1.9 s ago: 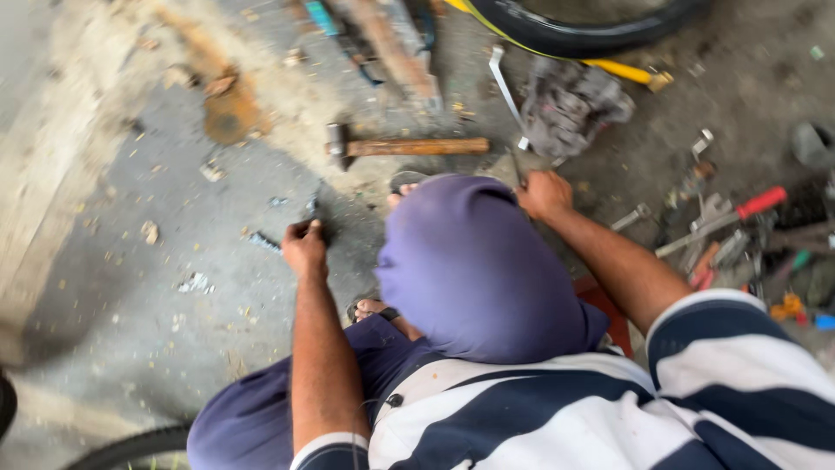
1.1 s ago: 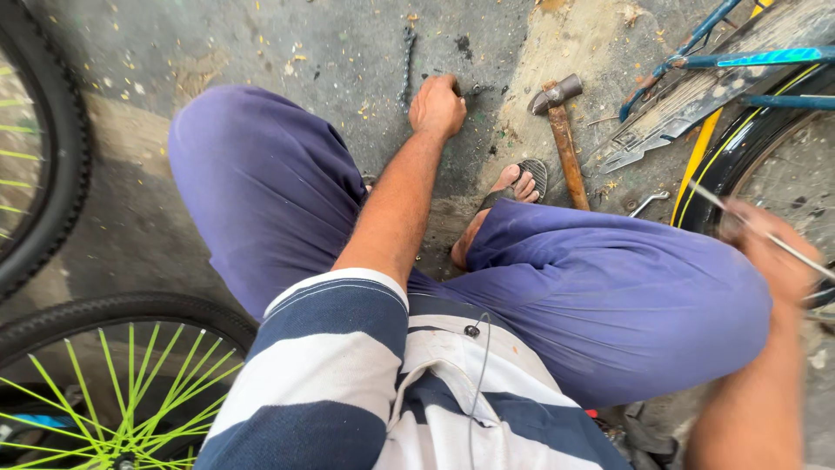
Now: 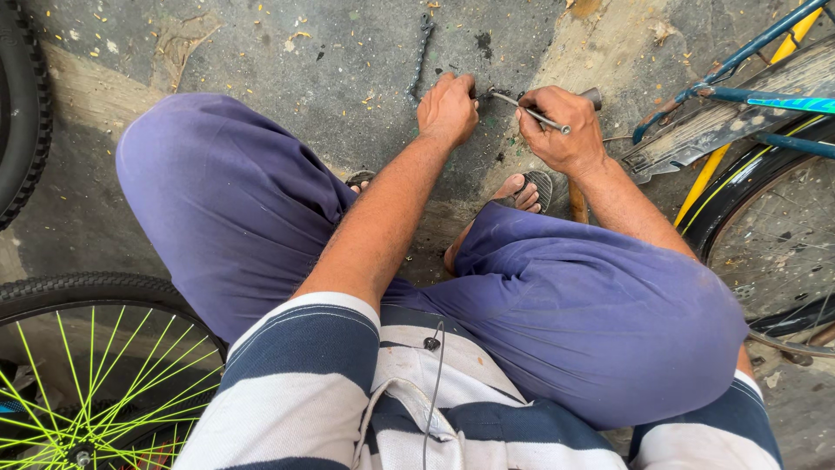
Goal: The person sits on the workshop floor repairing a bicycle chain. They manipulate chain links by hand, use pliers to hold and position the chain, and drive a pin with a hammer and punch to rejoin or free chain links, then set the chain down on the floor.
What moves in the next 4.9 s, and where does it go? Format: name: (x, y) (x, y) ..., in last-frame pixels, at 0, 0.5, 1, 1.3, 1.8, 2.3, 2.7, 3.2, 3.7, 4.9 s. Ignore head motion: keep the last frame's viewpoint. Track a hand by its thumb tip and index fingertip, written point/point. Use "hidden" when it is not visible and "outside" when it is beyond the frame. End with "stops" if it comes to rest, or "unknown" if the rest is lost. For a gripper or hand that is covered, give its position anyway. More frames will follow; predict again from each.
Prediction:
wooden-handled hammer: (577, 189) (577, 189) (577, 189) (577, 189) (579, 136) (592, 145) (582, 153) (571, 170) (585, 300) (585, 300)
thin steel punch: (530, 111) (525, 117) (519, 115) (512, 119) (502, 116) (496, 114) (491, 112) (426, 30) outside (541, 151)
short bicycle chain piece: (415, 89) (415, 93) (407, 91) (403, 91) (404, 93) (401, 91) (397, 91) (394, 78) outside (547, 67)
left hand: (476, 103)/(470, 95) (477, 104)/(471, 97) (489, 111)/(487, 86) (489, 109)/(495, 100) (480, 110)/(489, 103) (479, 107)/(488, 100) (469, 109)/(483, 100) (473, 51)/(464, 53) outside/(501, 18) (592, 9)/(580, 13)
right hand: (520, 113)/(524, 104) (516, 119)/(520, 112) (508, 117)/(513, 108) (509, 121)/(515, 99) (565, 154)/(585, 141) (564, 166)/(573, 125) (559, 167)/(570, 127) (562, 174)/(559, 177) (693, 232)/(703, 210) (556, 113)/(562, 87)

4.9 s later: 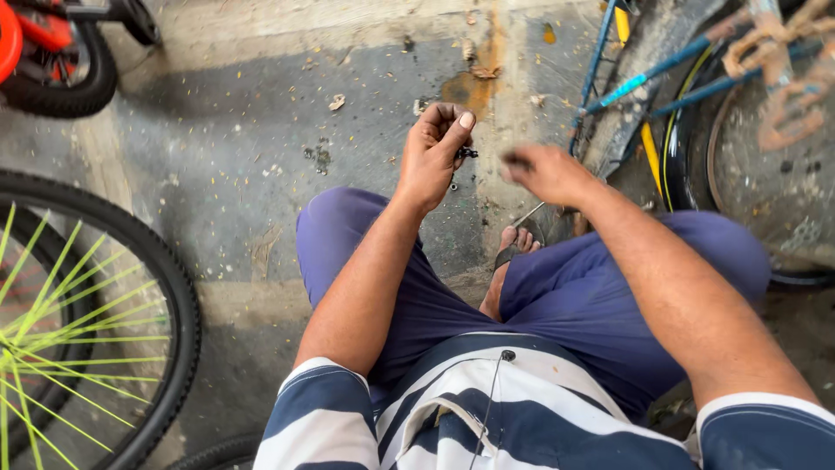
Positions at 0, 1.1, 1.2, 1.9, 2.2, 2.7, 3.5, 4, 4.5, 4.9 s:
red-handled pliers: hidden outside outside outside hidden hidden (518, 159) (473, 145) (483, 147) (480, 144)
short bicycle chain piece: (466, 153) (421, 185) (421, 185) (411, 137) (460, 131) (454, 111) (337, 175) (424, 109) (440, 117) (437, 118)
left hand: (468, 114)/(467, 119) (378, 98)/(385, 108) (383, 95)/(386, 108) (362, 47)/(373, 49) (426, 74)/(421, 89) (436, 65)/(437, 47) (433, 105)/(427, 83) (449, 121)/(442, 99) (462, 122)/(451, 105) (456, 120)/(445, 105)
right hand: (510, 175)/(507, 159) (592, 351)/(609, 350) (595, 368)/(606, 373) (605, 466)/outside (548, 365)/(559, 361) (652, 312)/(658, 296) (525, 185)/(515, 142) (485, 175)/(488, 143) (492, 176)/(496, 161) (496, 186)/(496, 173)

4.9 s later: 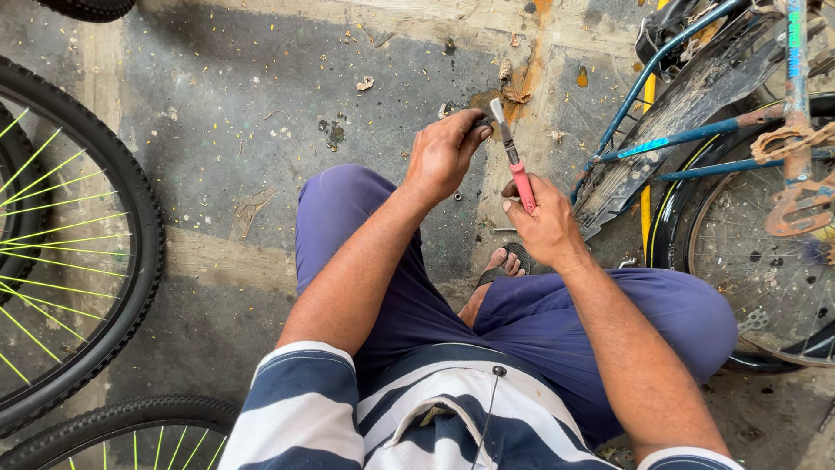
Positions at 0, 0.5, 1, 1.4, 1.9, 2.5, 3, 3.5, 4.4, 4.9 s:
red-handled pliers: (514, 159) (510, 170) (511, 164) (510, 171) (526, 171) (493, 186) (443, 224) (411, 225) stops
short bicycle chain piece: (484, 123) (487, 124) (487, 125) (485, 126) (469, 194) (442, 242) stops
small chain link piece: hidden hidden hidden hidden hidden (469, 127) (417, 104) (233, 78) (77, 152) (255, 184)
left hand: (488, 131)/(481, 113) (485, 134)/(480, 115) (481, 126)/(485, 127) (483, 124)/(483, 130) (475, 186)/(465, 174) (471, 130)/(469, 113) (434, 103)/(432, 84) (255, 83)/(250, 61) (86, 137)/(84, 129) (255, 171)/(253, 167)
right hand: (508, 204)/(511, 192) (503, 218)/(498, 208) (506, 200)/(500, 179) (504, 209)/(502, 200) (520, 211)/(511, 201) (497, 215)/(485, 202) (440, 247)/(450, 224) (468, 159)/(472, 130) (421, 26)/(421, 0) outside

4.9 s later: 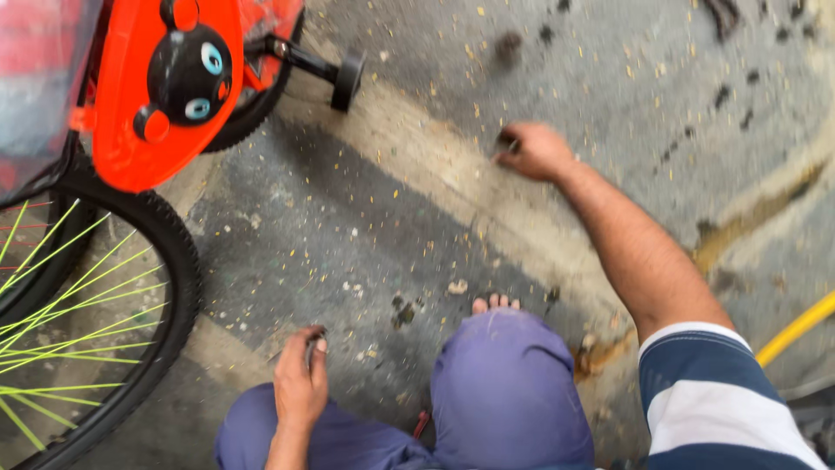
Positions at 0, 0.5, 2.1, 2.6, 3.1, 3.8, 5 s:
long bicycle chain: (722, 16) (722, 16) (560, 303) hidden hidden (476, 382) (469, 390)
small chain link piece: (312, 349) (319, 312) (336, 388) (442, 399) (411, 380) (382, 362) (382, 362)
left hand: (318, 343)/(317, 330) (327, 307)/(323, 293) (348, 381)/(346, 358) (457, 372)/(465, 355) (411, 357)/(407, 336) (475, 411)/(482, 406) (483, 397)/(479, 387)
right hand: (493, 160)/(498, 140) outside (480, 241)/(479, 230) unknown

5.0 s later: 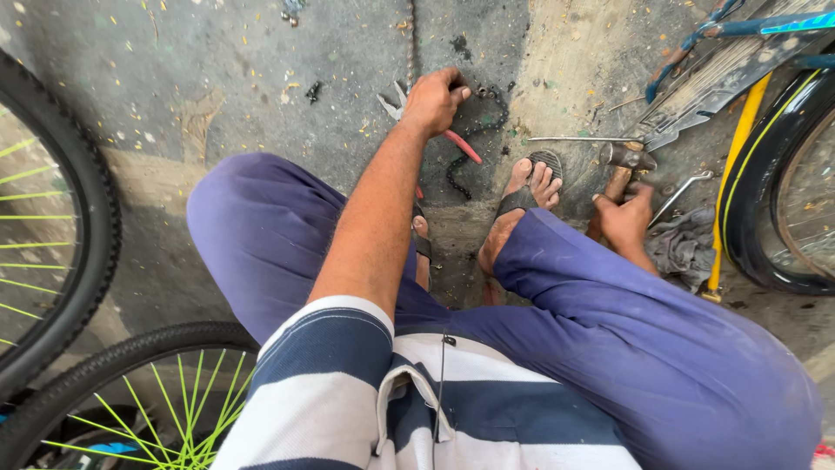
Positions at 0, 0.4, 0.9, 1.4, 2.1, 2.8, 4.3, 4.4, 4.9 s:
wooden-handled hammer: (616, 187) (583, 166) (541, 119) (565, 91) (584, 97) (532, 72) stops
thin steel punch: (583, 138) (583, 138) (583, 138) (583, 138) (583, 138) (559, 102) (493, 98) stops
long bicycle chain: (412, 39) (407, 48) (402, 54) (405, 45) (402, 42) (399, 45) (396, 50) (396, 50) (400, 28)
right hand: (596, 193)/(622, 188) (574, 181)/(593, 151) (535, 119)/(542, 84) (558, 104)/(583, 65) (591, 155)/(593, 146) (589, 104)/(595, 75) (514, 98)/(512, 88) (514, 98)/(511, 89) (506, 101)/(503, 91)

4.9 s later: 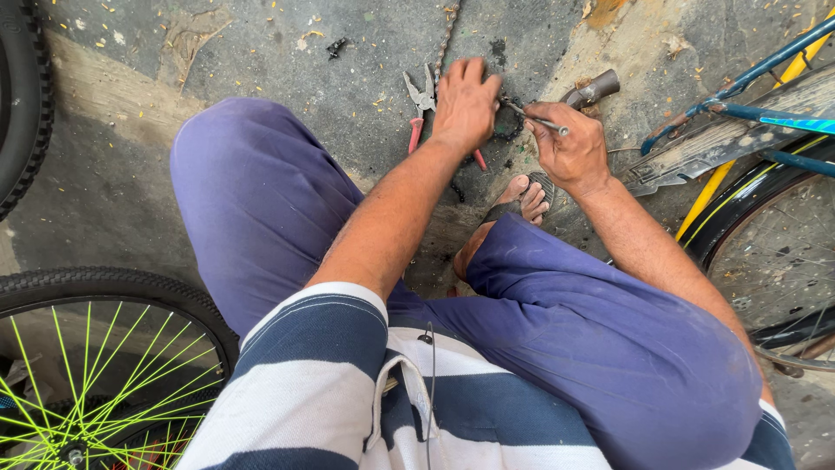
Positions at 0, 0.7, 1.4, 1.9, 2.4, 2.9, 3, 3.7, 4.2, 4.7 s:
wooden-handled hammer: (582, 99) (589, 127) (617, 164) (627, 158) (585, 208) (595, 231) stops
thin steel punch: (535, 117) (524, 125) (517, 117) (512, 112) (483, 36) (517, 140) (522, 156) stops
long bicycle chain: (445, 37) (445, 37) (445, 37) (445, 37) (445, 37) (445, 37) (445, 37) outside outside outside
left hand: (495, 100)/(497, 78) (499, 116)/(506, 112) (492, 113)/(505, 107) (494, 109)/(506, 103) (509, 72)/(493, 79) (499, 159)/(486, 131) (514, 129)/(505, 116) (543, 59)/(538, 49) (486, 66)/(493, 33) (458, 124)/(453, 120)
right hand: (529, 122)/(529, 112) (572, 149)/(604, 123) (586, 182)/(613, 139) (593, 174)/(616, 138) (574, 216)/(567, 220) (698, 266)/(704, 248) (731, 298)/(739, 277) (558, 328)/(557, 329) (510, 325)/(508, 329) (518, 320)/(516, 324)

